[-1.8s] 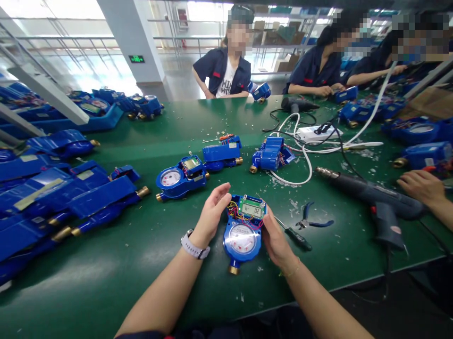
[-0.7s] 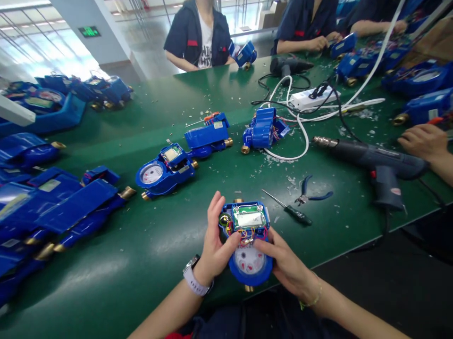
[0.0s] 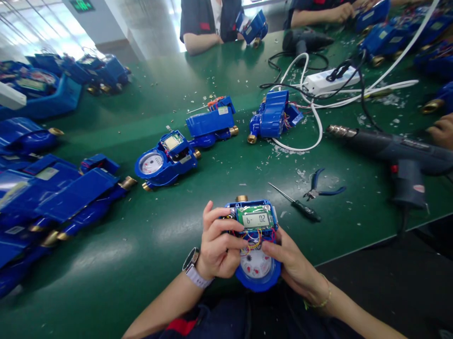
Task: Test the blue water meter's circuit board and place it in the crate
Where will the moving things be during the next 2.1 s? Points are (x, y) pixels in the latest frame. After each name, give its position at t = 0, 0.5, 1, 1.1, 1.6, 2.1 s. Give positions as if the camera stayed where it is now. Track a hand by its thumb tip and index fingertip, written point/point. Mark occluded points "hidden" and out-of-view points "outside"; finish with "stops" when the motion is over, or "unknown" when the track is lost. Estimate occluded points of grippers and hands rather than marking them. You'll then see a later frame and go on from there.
left hand: (233, 239)/(245, 248) (246, 253)/(251, 237) (255, 262)/(259, 234) (255, 263)/(259, 233) stops
right hand: (260, 244)/(253, 218) (261, 244)/(254, 217) (270, 246)/(255, 216) (273, 251)/(256, 218) (272, 258)/(255, 228) (272, 258)/(254, 229)

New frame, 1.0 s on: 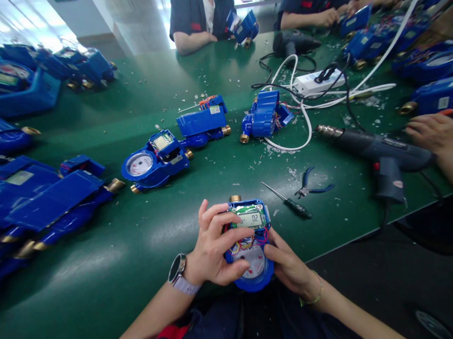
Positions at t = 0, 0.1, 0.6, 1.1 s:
right hand: (263, 245)/(249, 215) (266, 250)/(249, 217) (266, 257)/(248, 228) (265, 258)/(248, 228)

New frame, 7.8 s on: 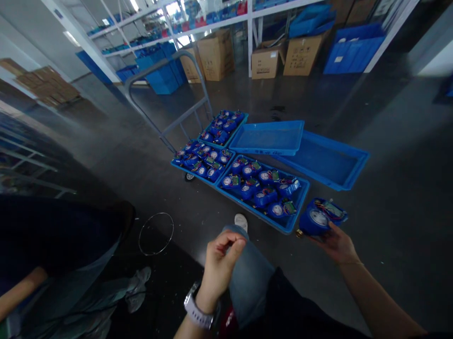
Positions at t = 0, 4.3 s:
empty shallow blue plastic crate: (326, 158) (304, 128)
left hand: (242, 241)/(244, 250) (260, 155)/(261, 156)

